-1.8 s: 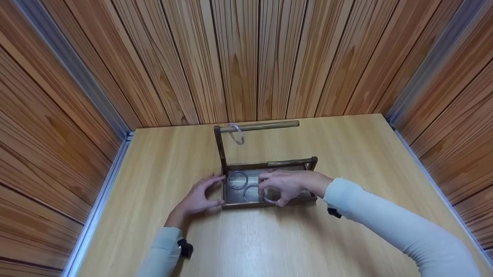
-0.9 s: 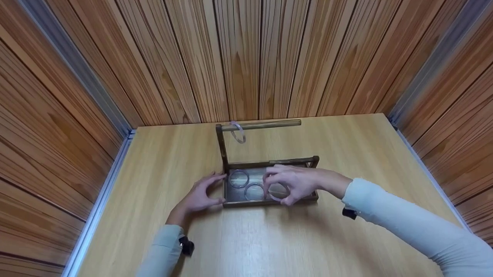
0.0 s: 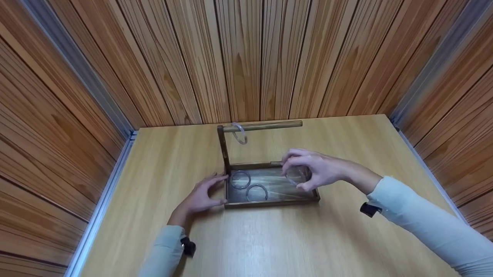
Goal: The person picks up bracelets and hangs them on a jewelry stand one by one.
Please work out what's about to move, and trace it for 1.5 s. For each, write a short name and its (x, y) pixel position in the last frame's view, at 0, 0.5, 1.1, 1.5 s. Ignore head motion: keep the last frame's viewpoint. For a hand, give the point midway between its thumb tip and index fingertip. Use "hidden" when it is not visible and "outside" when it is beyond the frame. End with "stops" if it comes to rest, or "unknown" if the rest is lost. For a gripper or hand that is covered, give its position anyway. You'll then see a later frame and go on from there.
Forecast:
pale purple bracelet: (296, 174) (301, 164) (305, 153) (307, 142)
right hand: (294, 182) (300, 170) (305, 155) (308, 146)

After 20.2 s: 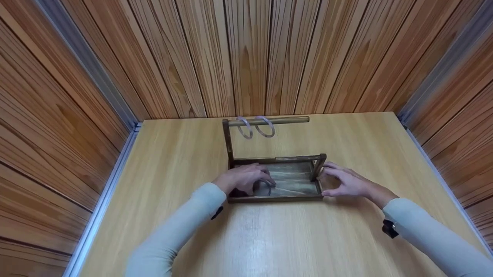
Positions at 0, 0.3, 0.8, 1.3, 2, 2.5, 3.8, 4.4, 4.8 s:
pale purple bracelet: (262, 188) (262, 188) (262, 187) (263, 186) (263, 182) (260, 176) (261, 169) (266, 168) (272, 167)
left hand: (267, 191) (266, 191) (267, 191) (267, 190) (268, 185) (267, 182) (268, 171) (273, 169) (277, 168)

